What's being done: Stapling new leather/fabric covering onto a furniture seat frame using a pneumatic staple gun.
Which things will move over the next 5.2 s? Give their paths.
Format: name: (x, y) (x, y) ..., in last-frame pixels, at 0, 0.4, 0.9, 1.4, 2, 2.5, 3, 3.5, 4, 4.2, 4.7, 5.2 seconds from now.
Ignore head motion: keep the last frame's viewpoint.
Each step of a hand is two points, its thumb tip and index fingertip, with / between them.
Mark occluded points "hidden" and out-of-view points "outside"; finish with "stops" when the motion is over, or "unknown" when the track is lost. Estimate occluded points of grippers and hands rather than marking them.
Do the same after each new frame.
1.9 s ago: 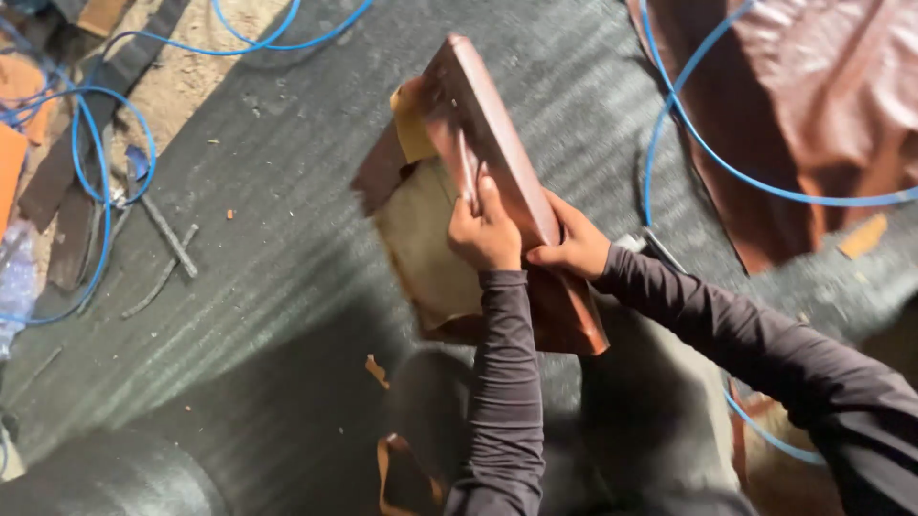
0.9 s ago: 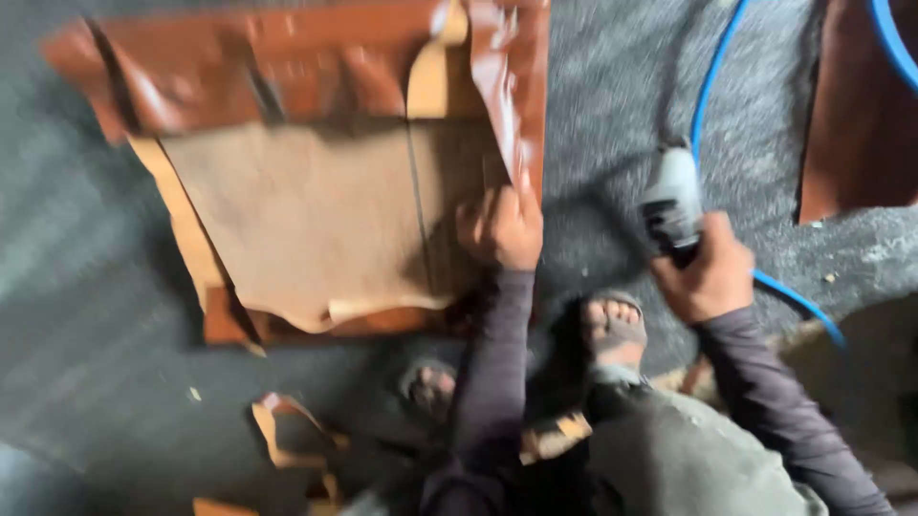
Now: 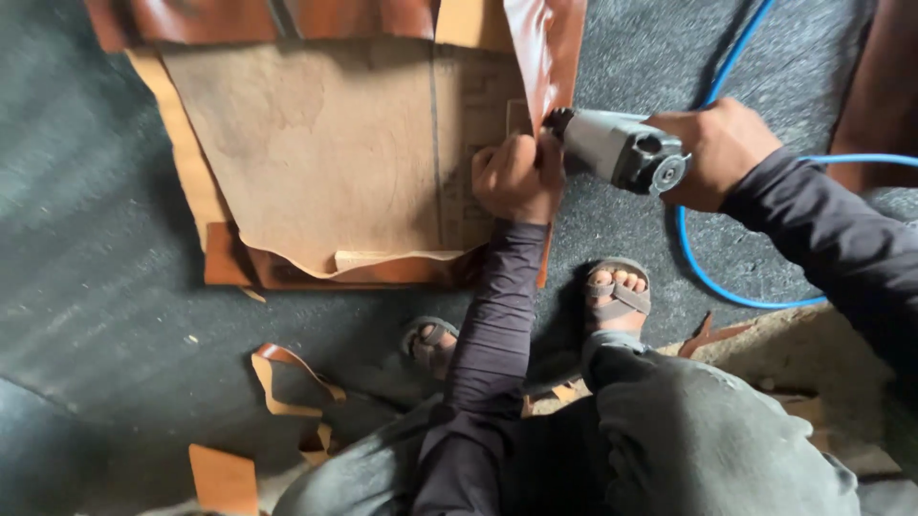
plywood seat panel with brown leather cover: (351, 122) (348, 115) (353, 118) (363, 128) (388, 118) (551, 271) (552, 426) (427, 275) (385, 275) (409, 191) (409, 310) (465, 276)
gray pneumatic staple gun: (628, 151) (628, 169) (626, 184) (618, 179) (735, 181) (759, 172) stops
left hand: (542, 128)/(533, 163) (535, 126)/(536, 144) (539, 116)/(536, 144) (530, 161)/(520, 164) (572, 180)/(529, 114) (595, 411)/(469, 228) outside/(481, 381) (358, 347)/(425, 319) (359, 448)/(408, 396) (379, 359)/(446, 374) (344, 401)/(393, 361) (399, 347)/(449, 305)
right hand: (666, 188)/(650, 135) (650, 192)/(632, 141) (644, 214)/(624, 166) (643, 210)/(626, 158) (707, 219)/(787, 140) (594, 499)/(692, 291) outside/(748, 475) outside/(528, 297) outside outside outside/(469, 498) outside/(575, 62)

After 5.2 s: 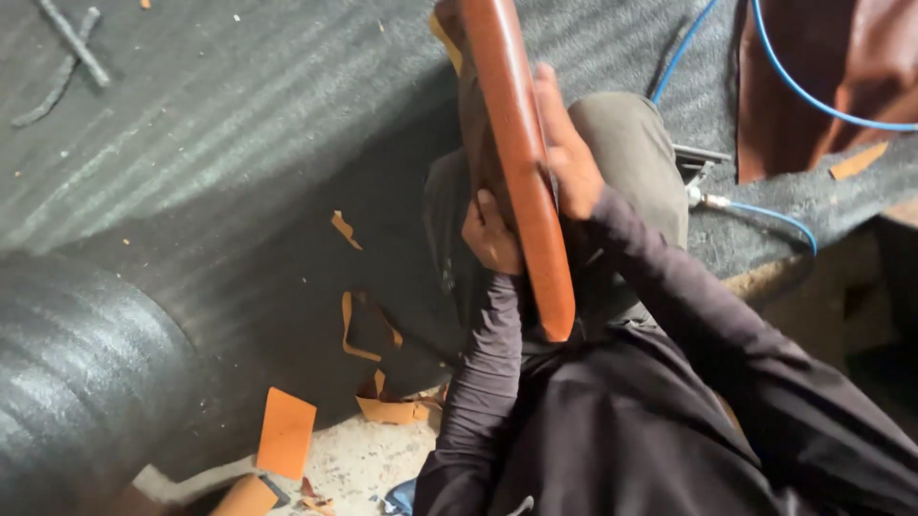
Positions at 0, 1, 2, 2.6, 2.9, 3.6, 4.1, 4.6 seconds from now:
plywood seat panel with brown leather cover: (514, 151) (503, 150) (444, 128) (440, 158) (440, 155) (439, 160) (448, 142) (448, 145)
gray pneumatic staple gun: (699, 176) (699, 176) (699, 176) (637, 190) (595, 188) (595, 195) (609, 202) (653, 174)
left hand: (483, 198)/(501, 200) (467, 206)/(496, 194) (531, 156)/(525, 163) (544, 166)/(533, 168) (539, 164)/(532, 170) (541, 158)/(534, 164) (542, 190)/(524, 201) (536, 189)/(527, 208)
right hand: (555, 159)/(542, 82) (517, 309)/(557, 203) (603, 226)/(623, 205) (629, 207)/(631, 185) (599, 203)/(590, 176) (605, 215)/(603, 190) (611, 219)/(612, 173) (635, 197)/(650, 154)

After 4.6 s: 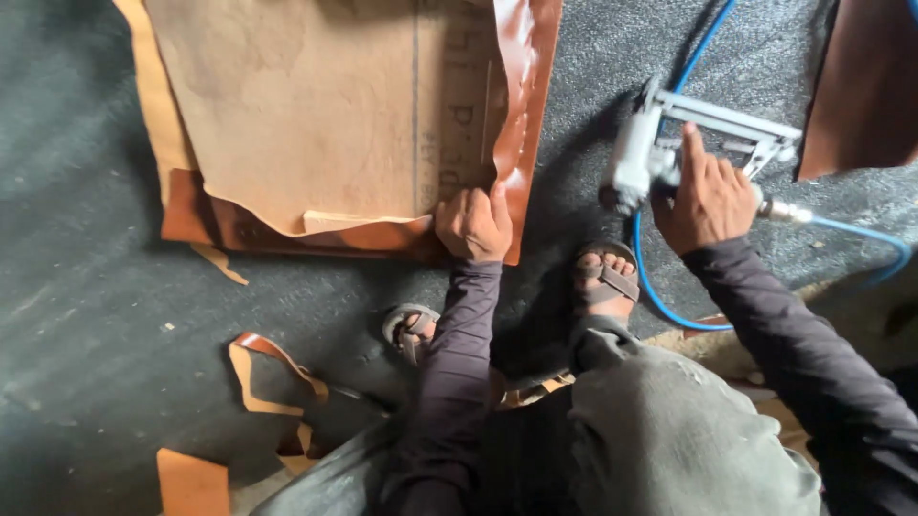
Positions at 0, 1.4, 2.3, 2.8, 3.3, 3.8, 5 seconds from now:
plywood seat panel with brown leather cover: (344, 103) (307, 199) outside (322, 31) (323, 65) (321, 108) (329, 134)
gray pneumatic staple gun: (688, 155) (637, 162) (637, 162) (637, 162) (672, 149) (679, 166) (584, 151)
left hand: (503, 182)/(487, 211) (364, 301)/(411, 294) outside/(405, 55) (523, 102)/(489, 129) (496, 113)/(486, 100) (489, 110)/(492, 91) (500, 154)/(489, 104)
right hand: (656, 191)/(690, 122) (442, 436)/(392, 281) (534, 233)/outside (518, 157)/(510, 104) (640, 205)/(671, 166) (666, 190)/(695, 167) (605, 189)/(613, 166)

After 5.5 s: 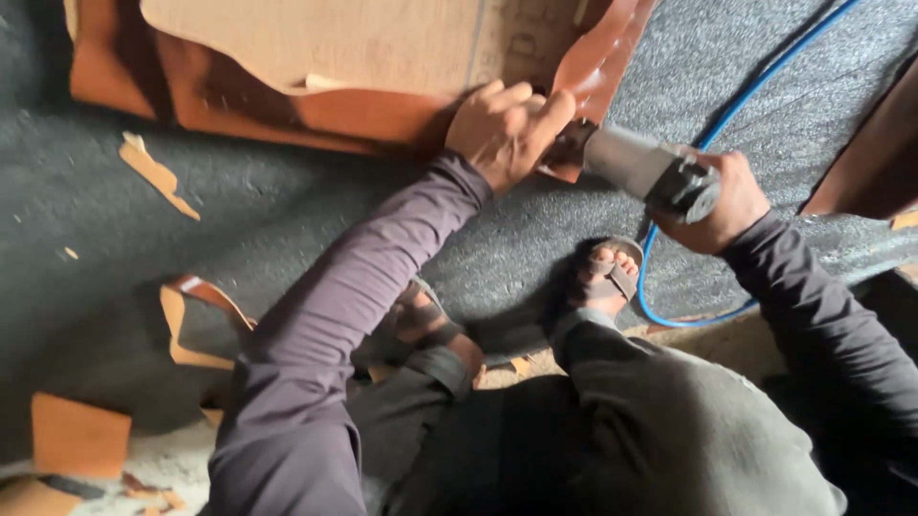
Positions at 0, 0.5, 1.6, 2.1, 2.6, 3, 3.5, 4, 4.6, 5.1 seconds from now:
plywood seat panel with brown leather cover: (351, 54) (358, 39) outside outside (467, 87) (462, 57) (448, 88) (433, 90) (444, 104) (444, 93)
gray pneumatic staple gun: (645, 169) (631, 206) (747, 232) (739, 237) (828, 292) stops
left hand: (551, 115)/(566, 91) (545, 91)/(544, 80) (252, 210)/(212, 166) (406, 29)/(376, 35) (499, 270)/(482, 234) (318, 218)/(240, 218) (440, 237)/(402, 203) (446, 243)/(421, 213) (537, 242)/(529, 186) (535, 237)/(546, 180)
right hand: (651, 219)/(647, 161) (637, 239)/(646, 181) (679, 239)/(704, 230) (673, 244)/(702, 228) (653, 186)/(702, 130) (643, 40)/(668, 24) (587, 159)/(597, 122) (562, 175)/(579, 129) (546, 220)/(605, 130) (550, 216)/(596, 148)

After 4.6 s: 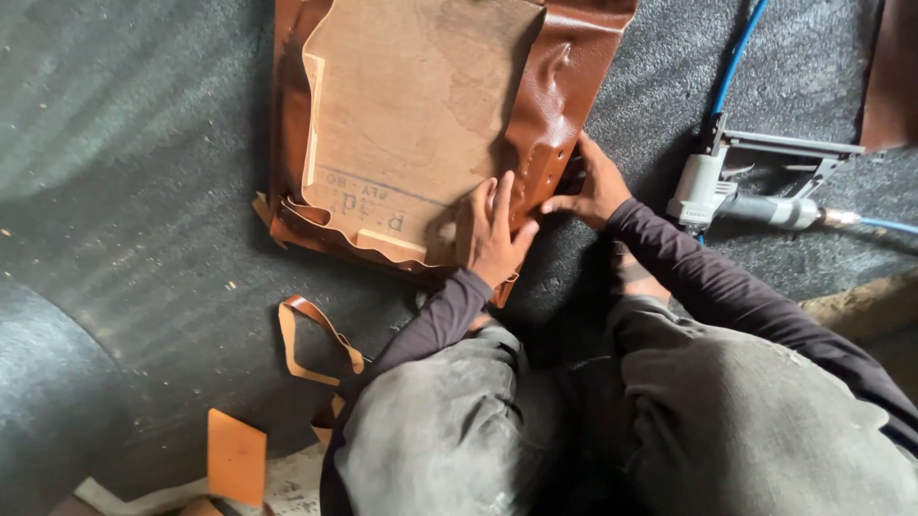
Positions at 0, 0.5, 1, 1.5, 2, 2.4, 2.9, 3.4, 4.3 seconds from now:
plywood seat panel with brown leather cover: (430, 126) (436, 122) (433, 122) (420, 135) (422, 151) (419, 150) (417, 170) (415, 189) (433, 173)
gray pneumatic staple gun: (746, 186) (746, 186) (742, 166) (650, 220) (556, 209) (563, 224) (546, 241) (538, 260) (615, 221)
left hand: (536, 226)/(505, 172) (538, 224)/(521, 166) (541, 204)/(555, 178) (544, 193)/(554, 177) (549, 191)/(555, 177) (543, 211)/(556, 176) (531, 239)/(557, 173) (515, 269)/(510, 201) (527, 242)/(545, 208)
right hand: (542, 206)/(566, 119) (551, 206)/(573, 139) (693, 242)/(731, 191) (689, 276)/(688, 238) (606, 254)/(592, 214) (608, 264)/(610, 226) (598, 271)/(593, 236) (598, 283)/(584, 251) (667, 246)/(665, 216)

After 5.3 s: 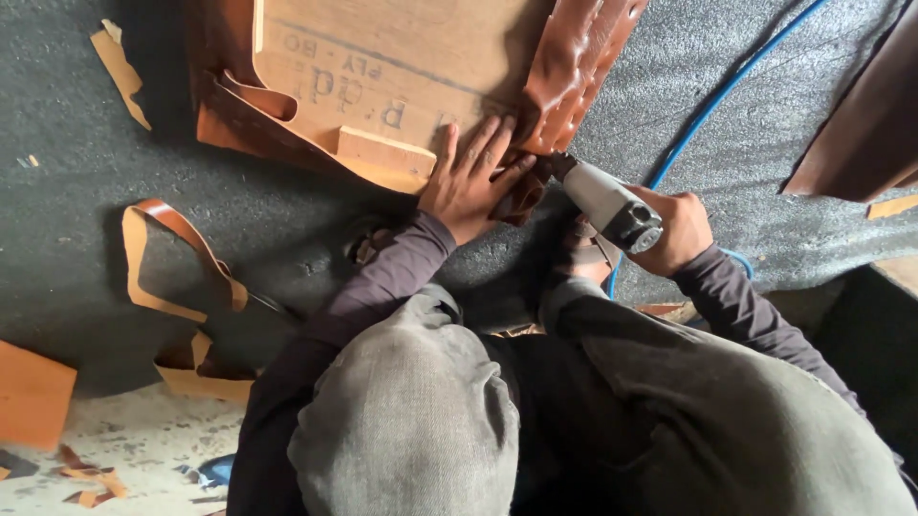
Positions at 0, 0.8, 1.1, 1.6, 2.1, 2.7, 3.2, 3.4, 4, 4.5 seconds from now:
plywood seat panel with brown leather cover: (402, 75) (406, 42) (410, 24) (410, 21) outside outside outside outside outside outside
gray pneumatic staple gun: (611, 205) (626, 164) (708, 95) (683, 61) (712, 35) (728, 1) outside (705, 34) (715, 111) (706, 162)
left hand: (515, 206)/(535, 153) (501, 211)/(535, 149) (496, 210)/(533, 144) (497, 211)/(530, 148) (495, 207)/(529, 145) (499, 203)/(534, 140) (504, 202)/(537, 138) (502, 208)/(536, 142) (509, 213)/(542, 131) (553, 54)/(541, 10)
right hand: (615, 237)/(613, 189) (632, 203)/(639, 165) (698, 141)/(711, 124) (687, 103)/(694, 66) (713, 82)/(727, 60) (740, 57)/(777, 43) (736, 51)/(748, 25) (716, 86)/(727, 65) (711, 147)/(744, 112) (698, 199)/(722, 181)

